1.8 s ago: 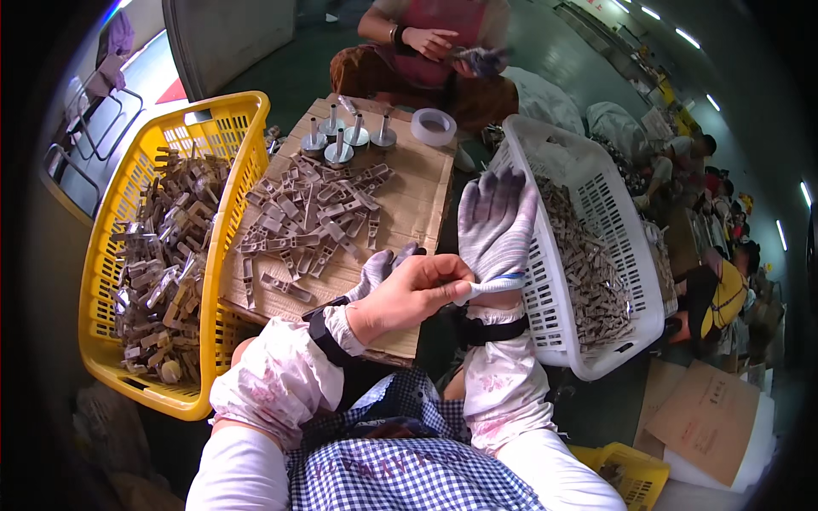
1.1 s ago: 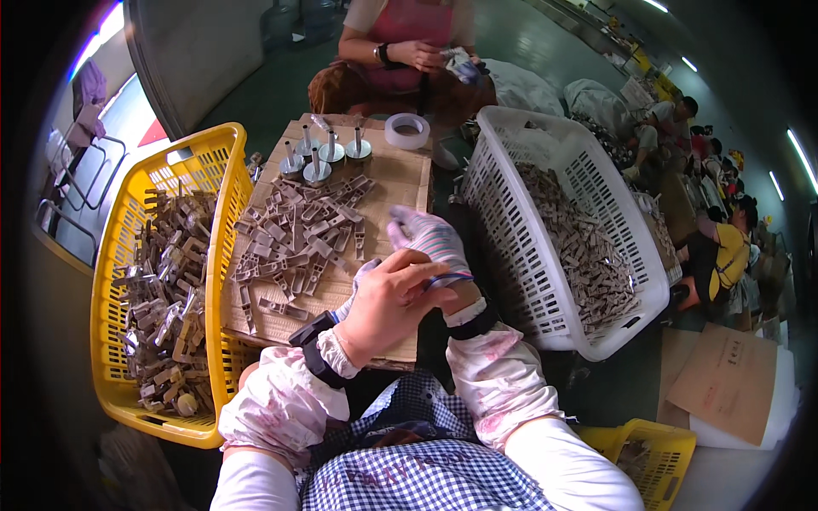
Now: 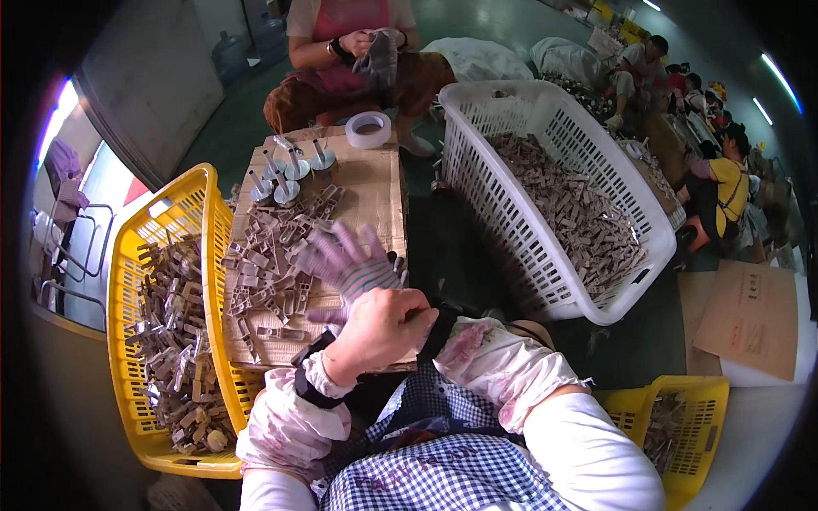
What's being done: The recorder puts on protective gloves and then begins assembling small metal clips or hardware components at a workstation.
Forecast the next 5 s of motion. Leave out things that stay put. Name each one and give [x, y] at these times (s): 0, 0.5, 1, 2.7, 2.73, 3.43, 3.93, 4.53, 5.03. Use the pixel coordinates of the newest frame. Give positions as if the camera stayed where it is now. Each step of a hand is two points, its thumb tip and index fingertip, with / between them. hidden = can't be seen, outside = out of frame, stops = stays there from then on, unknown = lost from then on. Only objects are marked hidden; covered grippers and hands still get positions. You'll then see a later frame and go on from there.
grey knit work glove with blue cuff: [396, 270] [396, 270] [396, 270] [396, 270] [396, 270] [396, 270] [396, 270] [396, 270] [374, 299]
left hand: [429, 312]/[420, 311] [421, 287]/[420, 273] [410, 312]/[416, 306] [437, 319]/[436, 314] [438, 325]/[437, 319] [402, 314]/[411, 309] [407, 315]/[420, 314] [321, 255]/[321, 243] [349, 325]/[332, 340]
right hand: [318, 288]/[309, 242] [428, 187]/[434, 160] [420, 184]/[410, 160] [397, 237]/[397, 208] [372, 248]/[387, 200] [631, 278]/[609, 278] [593, 282]/[591, 278] [607, 282]/[596, 292] [578, 318]/[578, 301]

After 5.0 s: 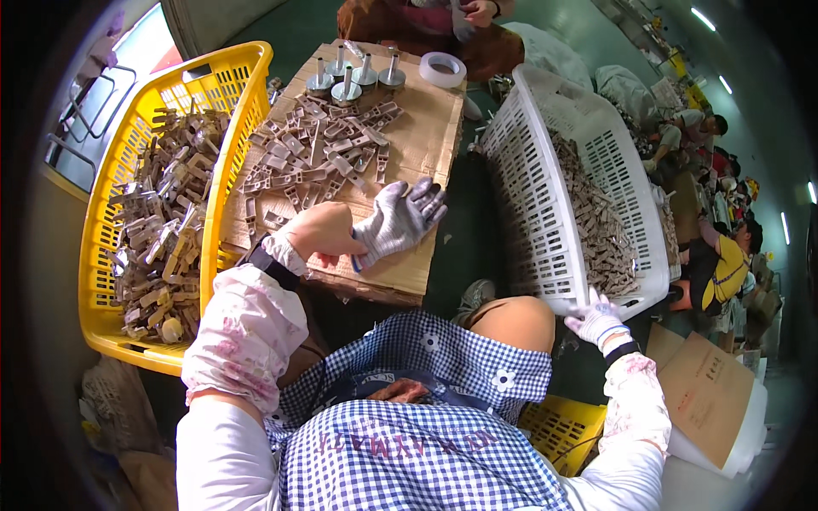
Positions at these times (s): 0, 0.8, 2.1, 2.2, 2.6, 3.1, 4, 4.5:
grey knit work glove with blue cuff: [397, 222] [434, 153] [468, 162] [469, 162] [442, 152] [462, 128] [403, 139] [398, 137]
left hand: [363, 240]/[338, 251] [403, 163]/[389, 167] [407, 187]/[410, 187] [400, 189]/[404, 191] [394, 144]/[407, 143] [437, 136]/[460, 110] [432, 130]/[431, 107] [429, 134]/[438, 108]
right hand: [569, 313]/[573, 298] [434, 152]/[429, 147] [427, 151]/[430, 181] [425, 158]/[428, 183] [396, 187]/[409, 192] [408, 171]/[408, 182] [407, 193]/[414, 193] [412, 189]/[412, 185]

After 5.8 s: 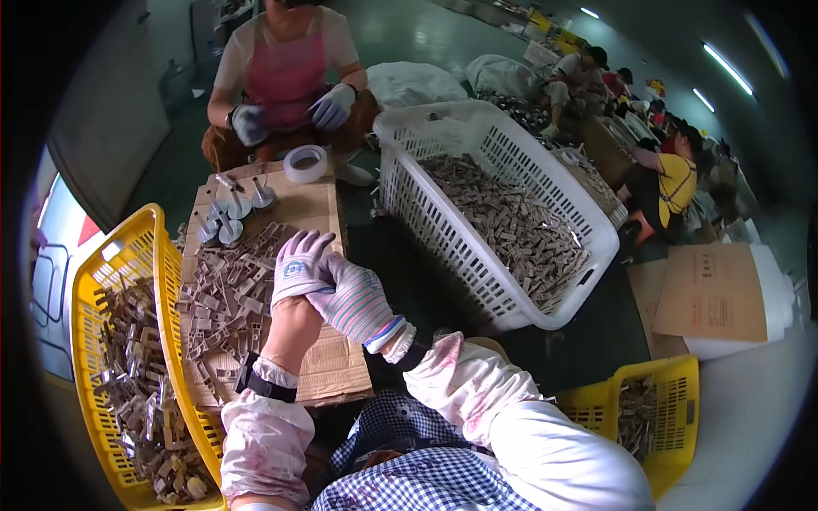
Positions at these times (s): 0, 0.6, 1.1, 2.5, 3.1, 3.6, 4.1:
grey knit work glove with blue cuff: [300, 268] [302, 277] [315, 288] [280, 295] [290, 295] [273, 290] [305, 297]
left hand: [332, 270]/[328, 239] [342, 260]/[334, 220] [342, 272]/[339, 245] [278, 245]/[290, 226] [310, 255]/[273, 245] [292, 242]/[265, 237] [339, 277]/[336, 272]
right hand: [312, 295]/[314, 280] [295, 335]/[302, 326] [305, 296]/[314, 290] [300, 325]/[306, 338] [300, 324]/[305, 302] [297, 306]/[300, 306] [314, 267]/[310, 280]

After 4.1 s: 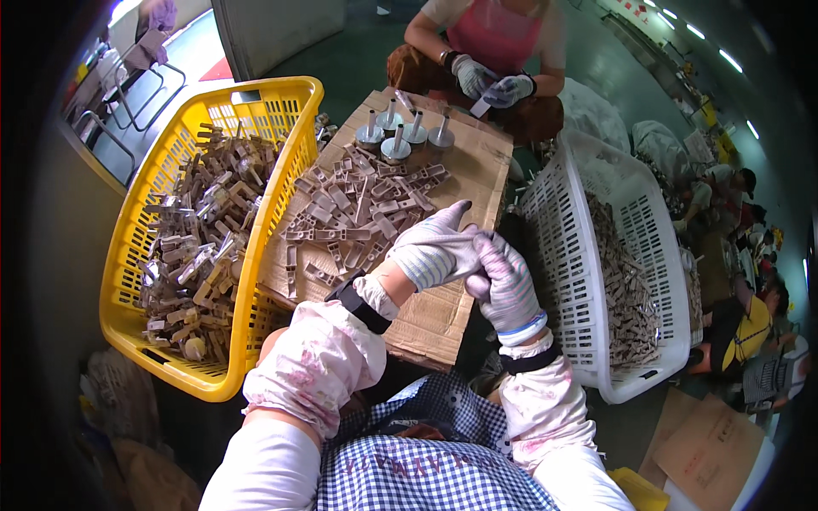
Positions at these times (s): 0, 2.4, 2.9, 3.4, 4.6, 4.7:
grey knit work glove with blue cuff: [436, 249] [454, 313] [440, 317] [443, 244] [390, 220] [388, 217]
left hand: [467, 248]/[465, 242] [485, 304]/[495, 296] [464, 295]/[476, 292] [506, 261]/[482, 193] [382, 174]/[398, 174] [386, 172]/[405, 171]
right hand: [482, 233]/[470, 241] [460, 280]/[464, 273] [438, 299]/[448, 292] [427, 266]/[431, 257] [410, 264]/[417, 258] [414, 263]/[417, 260]

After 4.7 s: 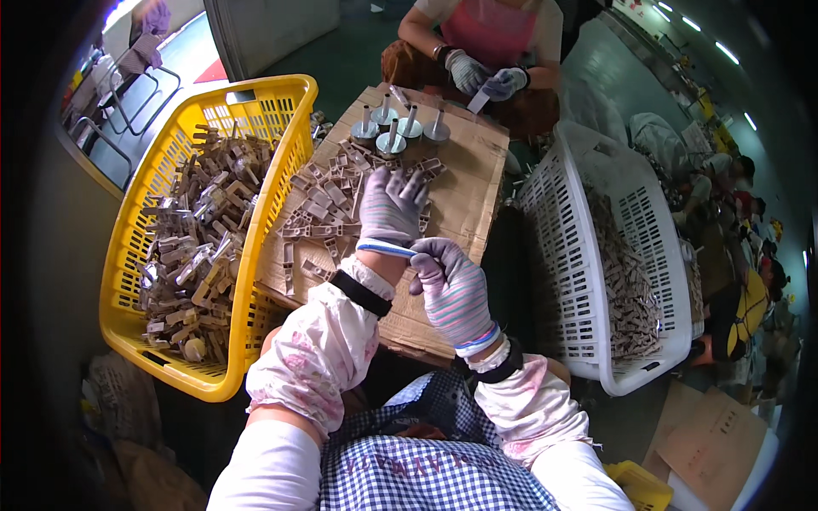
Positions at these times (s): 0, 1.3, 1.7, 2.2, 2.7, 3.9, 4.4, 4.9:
left hand: [387, 167]/[406, 166] [429, 195]/[441, 166] [378, 155]/[405, 154] [361, 142]/[405, 134] [477, 306]/[506, 264] [495, 346]/[515, 332] [486, 380]/[492, 378] [478, 276]/[485, 265]
right hand: [416, 256]/[418, 253] [399, 276]/[412, 264] [401, 265]/[412, 256] [405, 279]/[395, 286] [582, 245]/[506, 210] [536, 270]/[465, 276] [464, 301]/[442, 282] [623, 245]/[559, 197]

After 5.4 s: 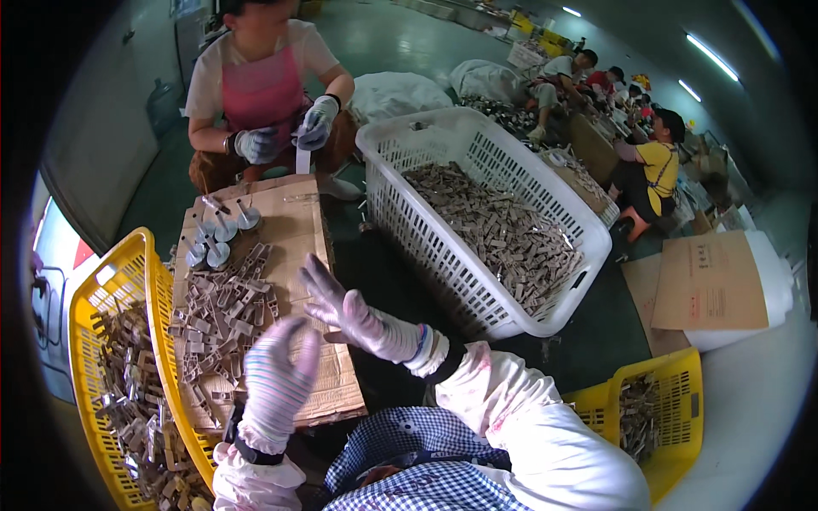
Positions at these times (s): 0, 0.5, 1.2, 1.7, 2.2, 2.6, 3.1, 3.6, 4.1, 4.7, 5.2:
left hand: [315, 344]/[306, 330] [330, 356]/[320, 322] [365, 366]/[359, 349] [372, 369]/[368, 359] [364, 362]/[358, 353] [348, 335]/[356, 333] [376, 360]/[374, 348] [218, 319]/[255, 283] [274, 210]/[296, 241] [294, 286]/[302, 296] [356, 426]/[368, 428]
right hand: [361, 293]/[307, 260] [346, 300]/[282, 310] [336, 257]/[330, 250] [324, 264]/[324, 253] [313, 308]/[313, 286] [381, 226]/[327, 216] [375, 231]/[335, 202] [354, 238]/[344, 235] [374, 230]/[360, 223] [403, 217]/[386, 210] [361, 291]/[358, 290]

